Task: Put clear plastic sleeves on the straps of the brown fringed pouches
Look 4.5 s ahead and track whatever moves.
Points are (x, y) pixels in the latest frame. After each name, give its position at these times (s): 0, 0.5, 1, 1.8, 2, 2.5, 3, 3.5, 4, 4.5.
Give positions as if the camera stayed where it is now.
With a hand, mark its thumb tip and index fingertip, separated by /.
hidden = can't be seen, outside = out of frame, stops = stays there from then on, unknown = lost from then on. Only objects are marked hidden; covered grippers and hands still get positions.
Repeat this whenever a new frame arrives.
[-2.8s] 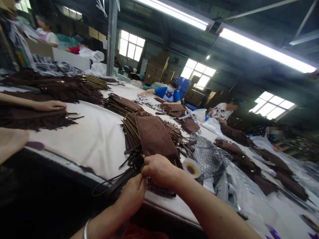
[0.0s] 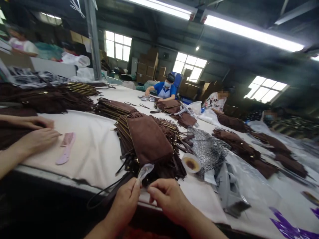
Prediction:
long clear plastic sleeve: (142, 176) (140, 175) (139, 176) (135, 206) (134, 209) (134, 187) (132, 196) (131, 205) (138, 199) (139, 200)
left hand: (142, 180)/(142, 191) (138, 185)/(139, 191) (133, 188)/(136, 180) (143, 187)/(143, 192) (142, 187)/(143, 196) (135, 190)/(140, 188) (132, 191)/(137, 190) (137, 186)/(136, 200) (143, 191)/(144, 193) (145, 191)/(148, 187)
right hand: (152, 189)/(151, 200) (139, 179)/(141, 189) (141, 181)/(140, 189) (145, 188)/(142, 190) (143, 188)/(140, 190) (139, 185)/(130, 183) (134, 185)/(133, 188) (140, 196)/(137, 193) (143, 188)/(143, 196) (141, 193)/(141, 194)

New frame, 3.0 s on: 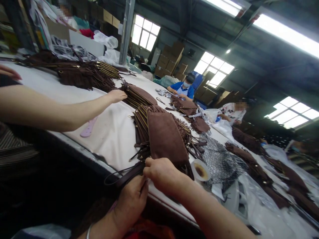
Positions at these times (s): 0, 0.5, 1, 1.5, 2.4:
long clear plastic sleeve: (149, 185) (146, 194) (154, 190) (153, 191) (166, 187)
left hand: (148, 181)/(153, 182) (154, 178)/(150, 190) (160, 184)/(158, 186) (163, 185)/(162, 181) (165, 192)/(168, 184)
right hand: (152, 176)/(150, 178) (155, 188)/(152, 184) (161, 181)/(157, 189) (156, 185)/(154, 185) (173, 160)/(172, 169)

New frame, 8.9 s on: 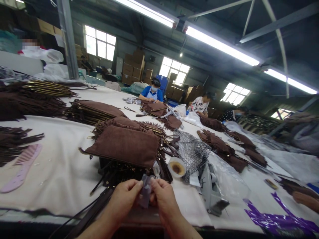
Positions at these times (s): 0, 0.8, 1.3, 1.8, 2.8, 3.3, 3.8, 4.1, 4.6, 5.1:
small clear plastic piece: (146, 191) (145, 187) (143, 183) (143, 177) (144, 171) (144, 172) (144, 173) stops
left hand: (145, 181)/(145, 191) (147, 174)/(145, 181) (146, 174)/(147, 178) (142, 177)/(147, 177) (143, 174)/(143, 173) unknown
right hand: (152, 178)/(151, 188) (148, 179)/(149, 188) (152, 177)/(147, 176) (151, 174)/(148, 175) (231, 185)/(229, 185) (226, 189)/(228, 194) (212, 212)/(214, 220) (164, 188)/(163, 199) (143, 175)/(145, 183) (147, 178)/(146, 184)

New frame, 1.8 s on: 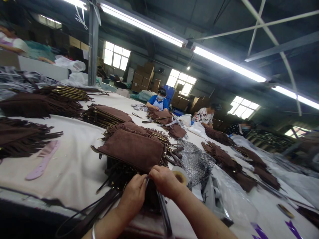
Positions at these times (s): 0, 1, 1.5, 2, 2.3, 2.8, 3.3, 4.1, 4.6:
long clear plastic sleeve: (163, 209) (163, 209) (163, 209) (163, 209) (163, 209) (163, 209) (163, 209) (157, 176) (156, 177)
right hand: (155, 178)/(152, 179) (236, 200)/(233, 200) (231, 206)/(232, 211) (215, 227)/(217, 237) (167, 193)/(166, 203) (147, 178)/(149, 187) (151, 182)/(150, 188) (151, 185)/(152, 182) (149, 184)/(151, 182)

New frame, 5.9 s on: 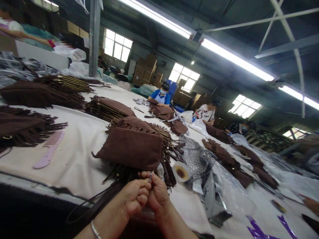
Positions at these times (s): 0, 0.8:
brown fringed pouch: (132, 148) (134, 155)
small clear plastic piece: (150, 177) (148, 188)
left hand: (151, 184)/(147, 181) (150, 198)/(149, 203)
right hand: (151, 172)/(149, 175) (151, 179)/(150, 183)

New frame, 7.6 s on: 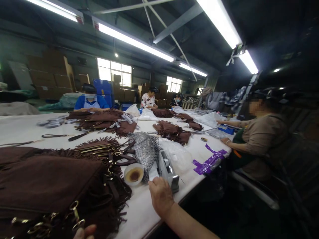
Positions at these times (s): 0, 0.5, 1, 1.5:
small clear plastic piece: (154, 173) (153, 173) (150, 176) outside
right hand: (152, 189)/(149, 190) (157, 178)/(156, 180) (151, 185)/(154, 188) (120, 195)/(123, 193)

